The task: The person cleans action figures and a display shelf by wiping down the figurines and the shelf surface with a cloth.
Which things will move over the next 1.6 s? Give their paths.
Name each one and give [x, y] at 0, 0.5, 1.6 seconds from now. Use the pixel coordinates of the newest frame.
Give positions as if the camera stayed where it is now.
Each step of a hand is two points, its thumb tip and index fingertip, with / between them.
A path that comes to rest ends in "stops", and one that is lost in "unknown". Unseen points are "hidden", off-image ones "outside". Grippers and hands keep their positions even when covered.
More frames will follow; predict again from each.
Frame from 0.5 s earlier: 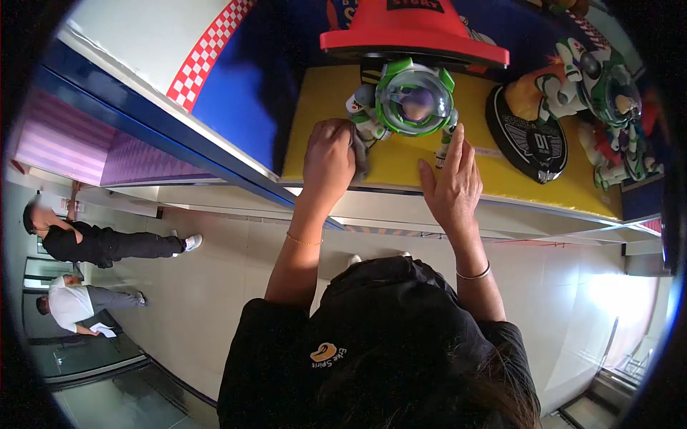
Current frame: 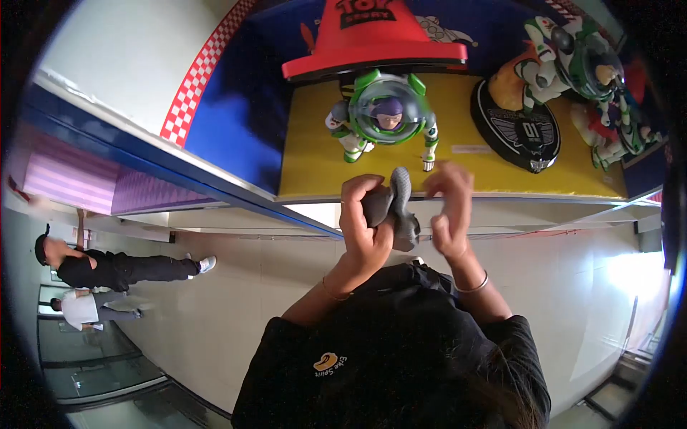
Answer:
gray cleaning cloth: [394, 209] [461, 123] [419, 94]
left hand: [387, 216]/[384, 184] [359, 163]/[316, 125] [355, 160]/[342, 128]
right hand: [423, 212]/[435, 169] [473, 132]/[477, 100] [422, 105]/[419, 95]

